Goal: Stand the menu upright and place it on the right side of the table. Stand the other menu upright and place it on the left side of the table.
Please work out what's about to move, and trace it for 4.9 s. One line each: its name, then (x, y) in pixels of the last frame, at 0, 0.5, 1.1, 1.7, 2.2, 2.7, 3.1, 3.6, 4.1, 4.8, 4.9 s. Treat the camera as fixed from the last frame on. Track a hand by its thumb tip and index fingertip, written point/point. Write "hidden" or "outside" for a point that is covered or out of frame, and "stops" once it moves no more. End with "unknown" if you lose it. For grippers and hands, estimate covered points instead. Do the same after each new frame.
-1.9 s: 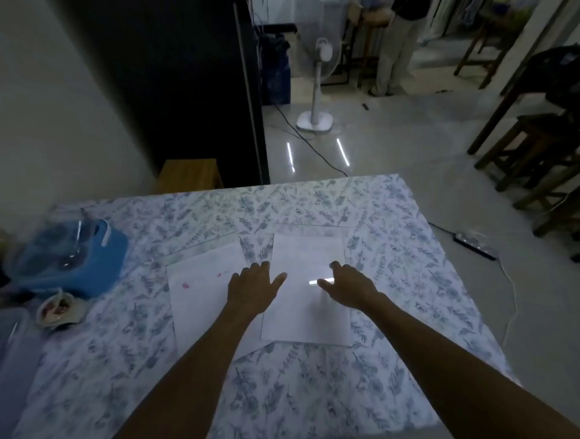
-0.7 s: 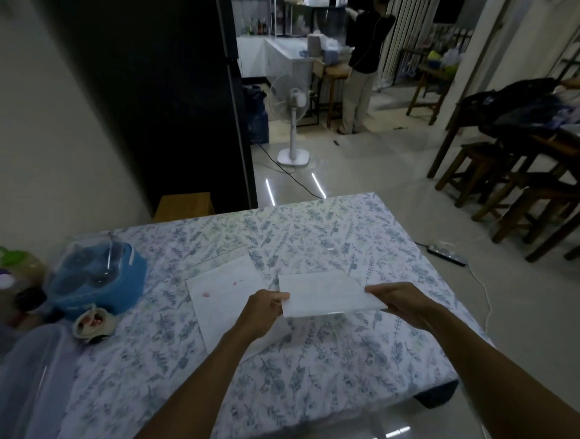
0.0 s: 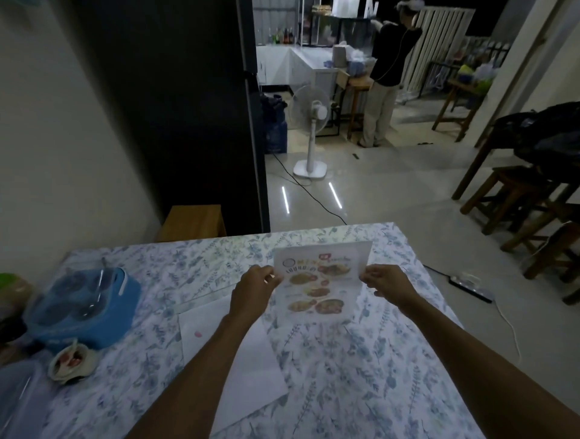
Chinese food menu in clear stand: (237, 360) (237, 360) (237, 360) (237, 360) (217, 356) (206, 354) (203, 324) (206, 295) (207, 289) stops
left hand: (282, 274)/(275, 282) (284, 269)/(275, 272) (243, 321)/(234, 315) (197, 405)/(185, 397) (149, 405)/(160, 391) (133, 400)/(129, 385) (131, 333)/(129, 336) (143, 274)/(145, 277) (145, 269)/(147, 269) (144, 276)/(136, 258) (143, 277)/(137, 259)
right hand: (362, 274)/(360, 275) (356, 269)/(360, 278) (301, 328)/(311, 338) (265, 376)/(277, 366) (276, 371)/(265, 365) (262, 366)/(257, 356) (249, 309)/(251, 310) (243, 260)/(244, 260) (246, 253)/(247, 253) (225, 260)/(239, 249) (222, 264)/(239, 252)

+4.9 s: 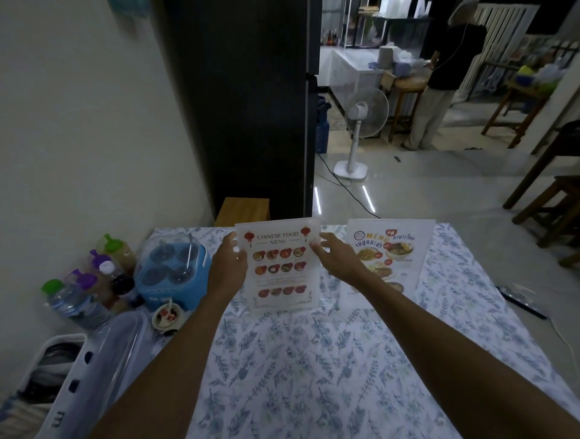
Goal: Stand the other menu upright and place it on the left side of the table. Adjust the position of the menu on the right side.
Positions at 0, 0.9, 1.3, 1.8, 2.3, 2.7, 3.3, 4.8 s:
Thai food menu in clear stand: (385, 266) (385, 266) (385, 266) (380, 262) (417, 233) (440, 203) (432, 198) (427, 200)
left hand: (243, 247)/(237, 232) (350, 282)/(343, 274) (367, 292)/(344, 280) (360, 292)/(347, 284) (395, 258)/(384, 250) (423, 224)/(407, 220) (414, 217)/(403, 215) (400, 272)/(388, 265)
right hand: (311, 241)/(320, 234) (405, 302)/(409, 296) (403, 307)/(419, 291) (405, 298)/(408, 299) (442, 267)/(445, 267) (462, 230)/(462, 230) (452, 223)/(451, 223) (433, 290)/(431, 283)

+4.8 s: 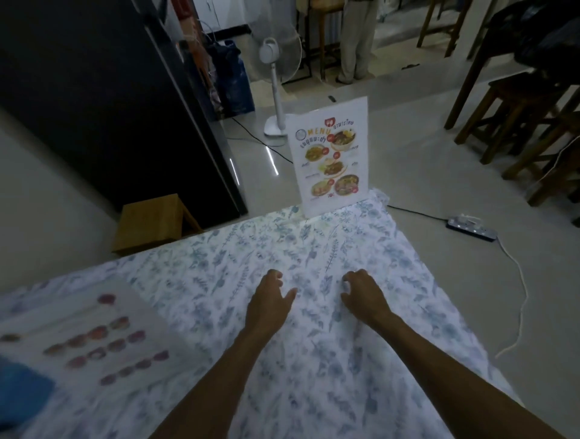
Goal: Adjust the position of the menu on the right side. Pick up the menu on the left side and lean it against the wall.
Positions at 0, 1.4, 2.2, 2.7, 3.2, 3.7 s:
Chinese food menu in clear stand: (95, 348) (95, 348) (115, 283) (52, 233) outside outside
left hand: (295, 287)/(282, 278) (111, 429)/(95, 429) (95, 329)/(92, 318) (30, 274)/(40, 269) outside outside
right hand: (345, 292)/(345, 280) (182, 375)/(202, 332) (168, 324)/(182, 315) (110, 279)/(129, 273) (31, 283)/(38, 282) (23, 292)/(32, 291)

